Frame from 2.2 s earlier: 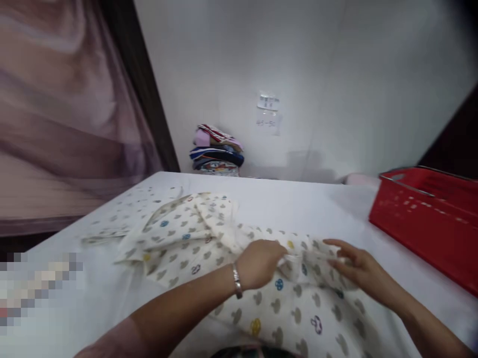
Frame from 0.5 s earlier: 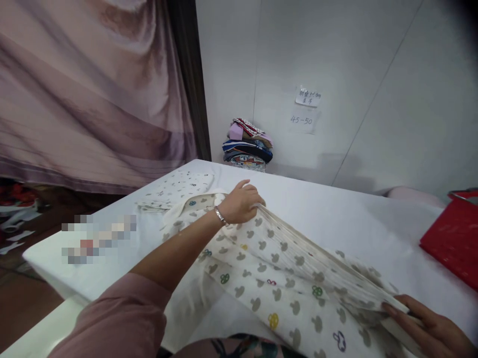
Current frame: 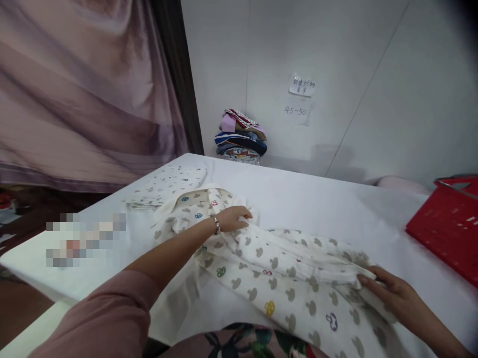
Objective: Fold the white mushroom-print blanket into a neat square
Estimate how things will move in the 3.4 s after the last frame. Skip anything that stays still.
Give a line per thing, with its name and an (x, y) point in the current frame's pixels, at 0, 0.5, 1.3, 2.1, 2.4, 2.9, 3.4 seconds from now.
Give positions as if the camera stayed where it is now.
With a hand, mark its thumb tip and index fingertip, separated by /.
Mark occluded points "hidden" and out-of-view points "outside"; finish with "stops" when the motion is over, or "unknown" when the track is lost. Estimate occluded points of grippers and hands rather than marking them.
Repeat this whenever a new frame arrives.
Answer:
left hand: (247, 224)/(251, 219) (274, 256)/(274, 251) (274, 241)/(272, 241) (260, 231)/(252, 231) (261, 230)/(252, 232) (260, 222)/(261, 222) (268, 230)/(269, 236)
right hand: (361, 280)/(357, 280) (360, 278)/(356, 281) (363, 281)/(370, 297) (371, 272)/(372, 284) (378, 264)/(378, 278) (367, 259)/(372, 275) (359, 257)/(373, 273)

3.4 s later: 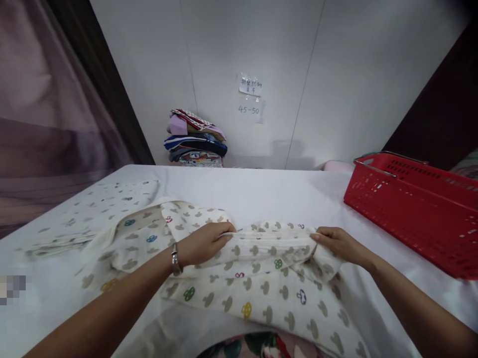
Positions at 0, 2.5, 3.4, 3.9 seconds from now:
white mushroom-print blanket: (238, 273) (247, 275) (230, 287) (234, 291)
left hand: (232, 236)/(234, 242) (204, 235)/(204, 234) (221, 247)/(229, 247) (227, 269)/(229, 271)

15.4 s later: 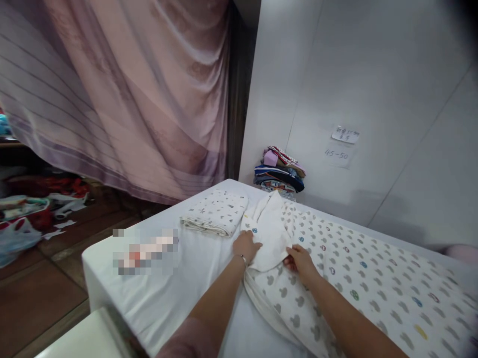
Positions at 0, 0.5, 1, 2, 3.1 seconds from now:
white mushroom-print blanket: (336, 271) (329, 274) (324, 266) (328, 260) (318, 258)
left hand: (260, 243)/(253, 238) (243, 230)/(249, 229) (243, 232)/(249, 233) (251, 227)/(247, 224) (249, 258)/(244, 268)
right hand: (286, 248)/(288, 250) (263, 232)/(266, 233) (250, 225)/(251, 225) (246, 219)/(251, 221) (285, 215)/(284, 217)

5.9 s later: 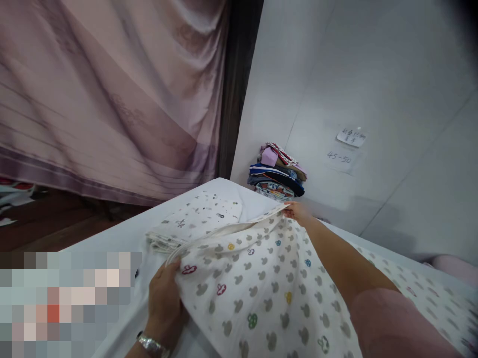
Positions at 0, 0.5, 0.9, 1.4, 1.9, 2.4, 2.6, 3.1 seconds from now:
white mushroom-print blanket: (284, 283) (314, 315) outside (432, 345) (400, 345) outside outside outside
left hand: (183, 256)/(189, 252) (205, 264)/(205, 258) outside outside unknown
right hand: (285, 206)/(284, 203) (325, 192)/(330, 191) (427, 213)/(428, 201) (476, 269)/(470, 268) outside outside outside outside

